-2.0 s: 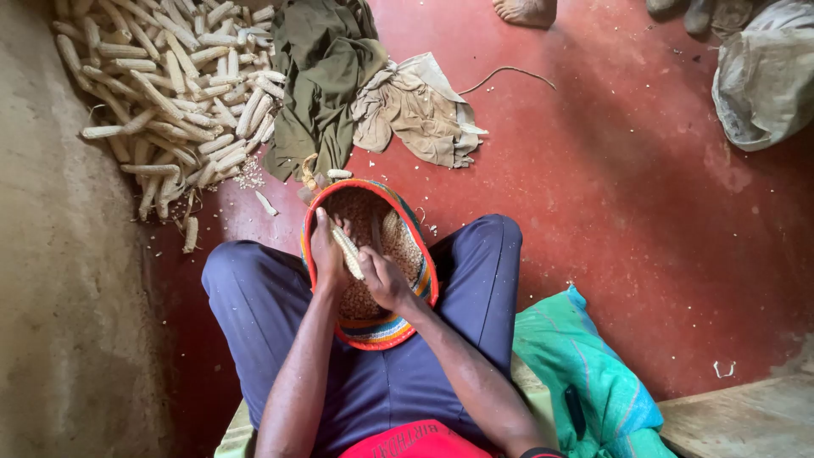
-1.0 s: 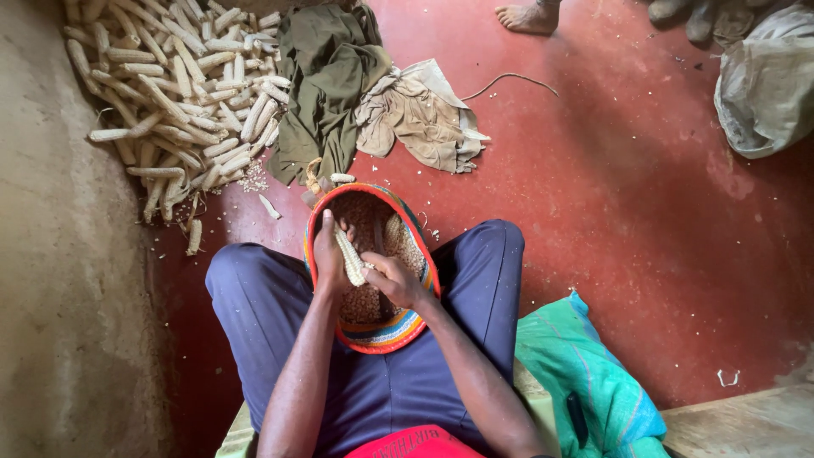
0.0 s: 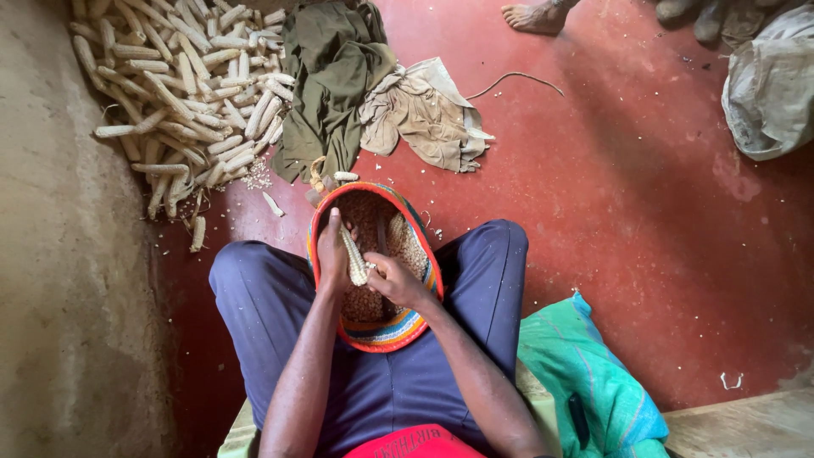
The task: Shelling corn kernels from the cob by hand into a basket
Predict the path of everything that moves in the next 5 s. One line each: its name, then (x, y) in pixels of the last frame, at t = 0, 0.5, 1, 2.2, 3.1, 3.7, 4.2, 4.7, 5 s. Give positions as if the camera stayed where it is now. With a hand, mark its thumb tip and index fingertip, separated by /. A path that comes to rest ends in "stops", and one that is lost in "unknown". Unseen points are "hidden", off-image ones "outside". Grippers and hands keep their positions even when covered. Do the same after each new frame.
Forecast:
slim white corn cob: (354, 256) (355, 255) (357, 245) (370, 266) (368, 273) (360, 267) (355, 267) (351, 254) (354, 258)
left hand: (333, 212)/(345, 227) (341, 210)/(349, 228) (347, 211)/(361, 214) (358, 224)/(371, 235) (357, 227)/(366, 234) (339, 217)/(353, 231) (335, 216)/(341, 232) (347, 211)/(346, 232) (355, 219)/(343, 228)
right hand: (368, 270)/(358, 253) (362, 270)/(362, 255) (359, 258)/(359, 253) (376, 241)/(366, 246) (359, 236)/(356, 230) (359, 242)/(354, 261) (360, 253)/(353, 268) (356, 264)/(358, 260) (376, 250)/(365, 273)

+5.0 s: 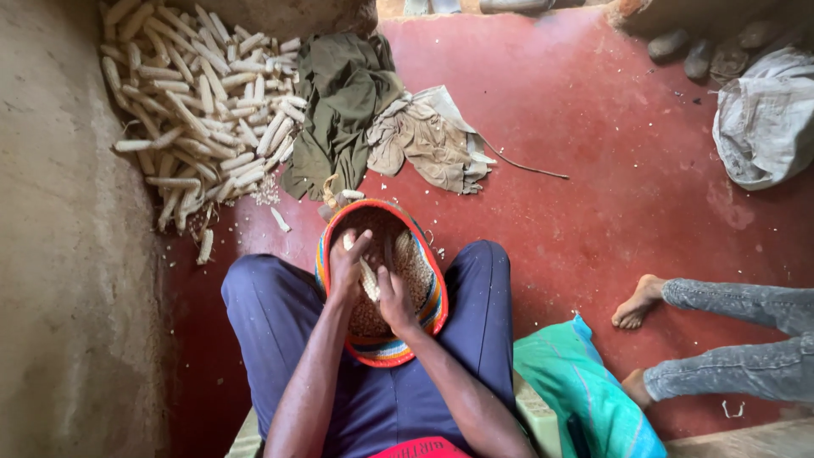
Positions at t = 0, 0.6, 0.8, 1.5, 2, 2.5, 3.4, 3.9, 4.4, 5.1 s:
slim white corn cob: (364, 270) (364, 269) (364, 274) (369, 279) (377, 280) (378, 278) (381, 277) (379, 275) (377, 268) (366, 273)
left hand: (366, 232)/(354, 241) (348, 224)/(361, 239) (351, 225)/(362, 240) (365, 228)/(372, 245) (386, 230)/(397, 249) (376, 230)/(391, 237) (368, 233)/(384, 244) (362, 231)/(377, 245) (374, 232)/(382, 248) (345, 226)/(355, 245)
right hand: (386, 263)/(374, 285) (368, 273)/(365, 280) (375, 266)/(366, 279) (378, 262)/(370, 278) (378, 246)/(372, 246) (381, 241)/(367, 250) (376, 251)/(367, 243) (381, 251)/(369, 251) (386, 255)/(372, 249) (374, 266)/(370, 264)

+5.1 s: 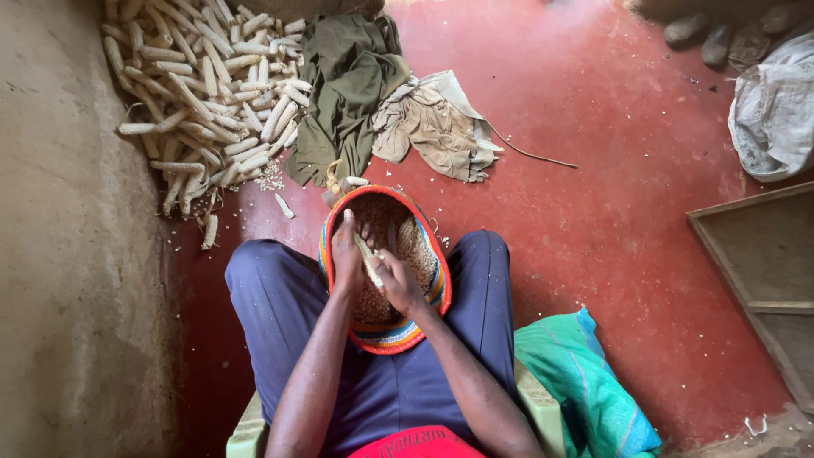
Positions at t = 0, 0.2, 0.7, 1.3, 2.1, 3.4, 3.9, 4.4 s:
right hand: (377, 254)/(373, 251) (371, 258)/(370, 268) (372, 260)/(367, 261) (386, 250)/(376, 268) (366, 264)/(373, 267) (370, 264)/(376, 275) (369, 264)/(373, 271) (380, 253)/(371, 266)

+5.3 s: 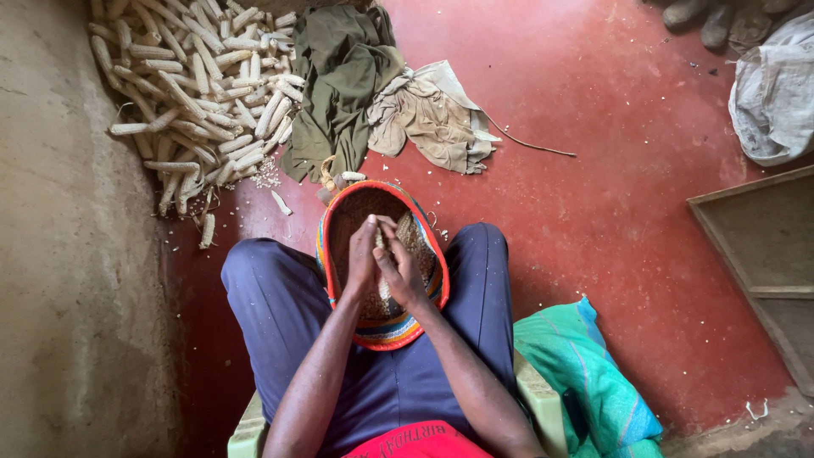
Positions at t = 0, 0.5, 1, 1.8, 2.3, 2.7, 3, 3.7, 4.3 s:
slim white corn cob: (382, 265) (386, 271) (384, 269) (388, 238) (393, 248) (396, 240) (396, 244) stops
left hand: (374, 217)/(395, 234) (371, 221)/(395, 235) (365, 217)/(384, 241) (388, 220)/(396, 217) (400, 234)/(409, 220) (399, 231)/(409, 215) (384, 227)/(398, 218) stops
right hand: (375, 241)/(373, 236) (387, 239)/(380, 261) (386, 246)/(374, 254) (387, 242)/(390, 243) (402, 238)/(390, 255) (405, 233)/(390, 249) (404, 231)/(388, 251) stops

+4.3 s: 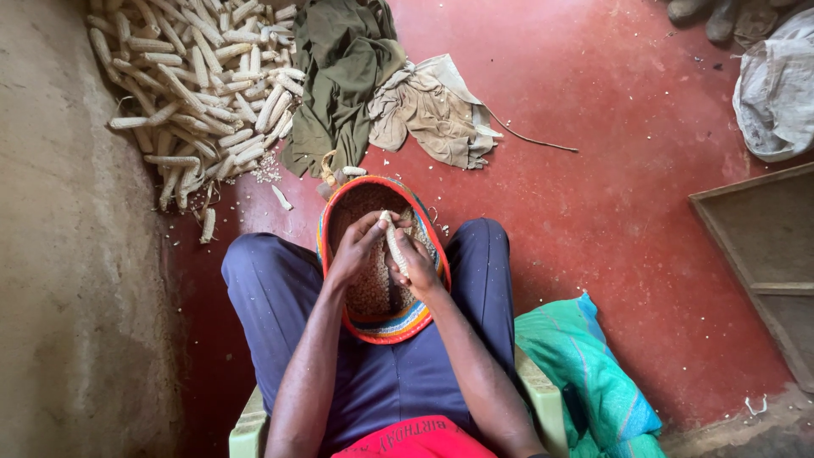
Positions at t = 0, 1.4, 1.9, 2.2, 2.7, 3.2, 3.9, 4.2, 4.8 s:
slim white corn cob: (393, 242) (365, 238) (367, 240) (367, 250) (370, 248) (372, 237) (382, 237) (480, 259) (370, 171)
left hand: (390, 220)/(402, 214) (356, 209)/(373, 209) (357, 209)/(375, 213) (354, 205)/(368, 220) (362, 207)/(371, 221) (363, 208)/(374, 200) (367, 206)/(370, 204) (375, 212)/(375, 202) (311, 209)/(320, 204)
right hand: (400, 229)/(386, 250) (359, 274)/(362, 254) (359, 276)/(364, 259) (358, 284)/(361, 277) (368, 279)/(365, 271) (366, 267)/(370, 261) (379, 253)/(386, 240) (478, 285)/(493, 252) (420, 278)/(413, 246)

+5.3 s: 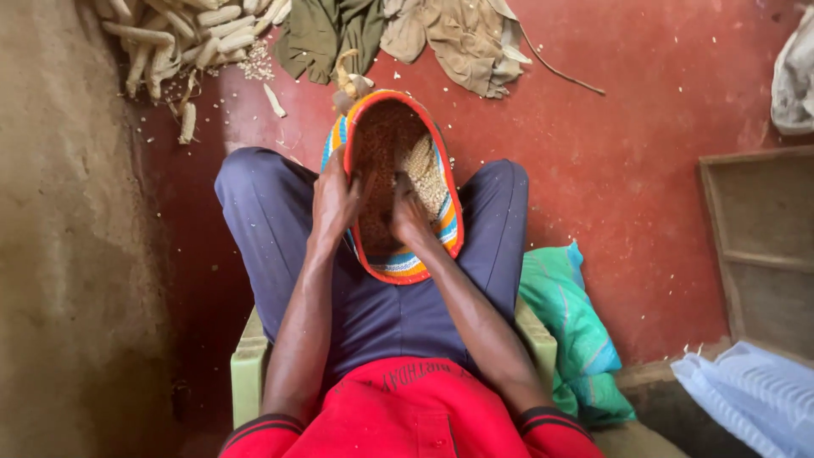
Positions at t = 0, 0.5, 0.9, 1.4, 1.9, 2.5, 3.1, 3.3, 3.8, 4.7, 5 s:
dark-handled knife: (399, 191) (411, 180) (432, 194) (433, 188) (432, 195) (413, 178) (434, 190) (442, 186) (465, 207) (402, 215) (405, 213)
plump pale yellow corn cob: hidden hidden hidden hidden (385, 190) (393, 197) (407, 198) (414, 192) (393, 156) (383, 158) (397, 157)
corn husk scrap: hidden hidden hidden hidden (406, 150) (394, 155) (188, 57) (227, 80) hidden hidden hidden
left hand: (359, 173)/(354, 143) (346, 171)/(336, 135) (386, 134)/(372, 121) (398, 157)/(398, 135) (387, 157)/(395, 164) (382, 159)/(390, 163) (227, 108)/(181, 101) (373, 166)/(365, 139) (381, 123)/(406, 129) (387, 137)/(393, 137) (410, 145)/(410, 140)
right hand: (394, 216)/(401, 170) (403, 195)/(409, 181) (415, 194)/(428, 177) (421, 192)/(422, 187) (419, 197)/(420, 193) (387, 213)/(411, 186) (408, 210)/(418, 201) (414, 202)/(420, 190) (459, 219)/(439, 222) (413, 250)/(401, 209) (416, 251)/(404, 209)

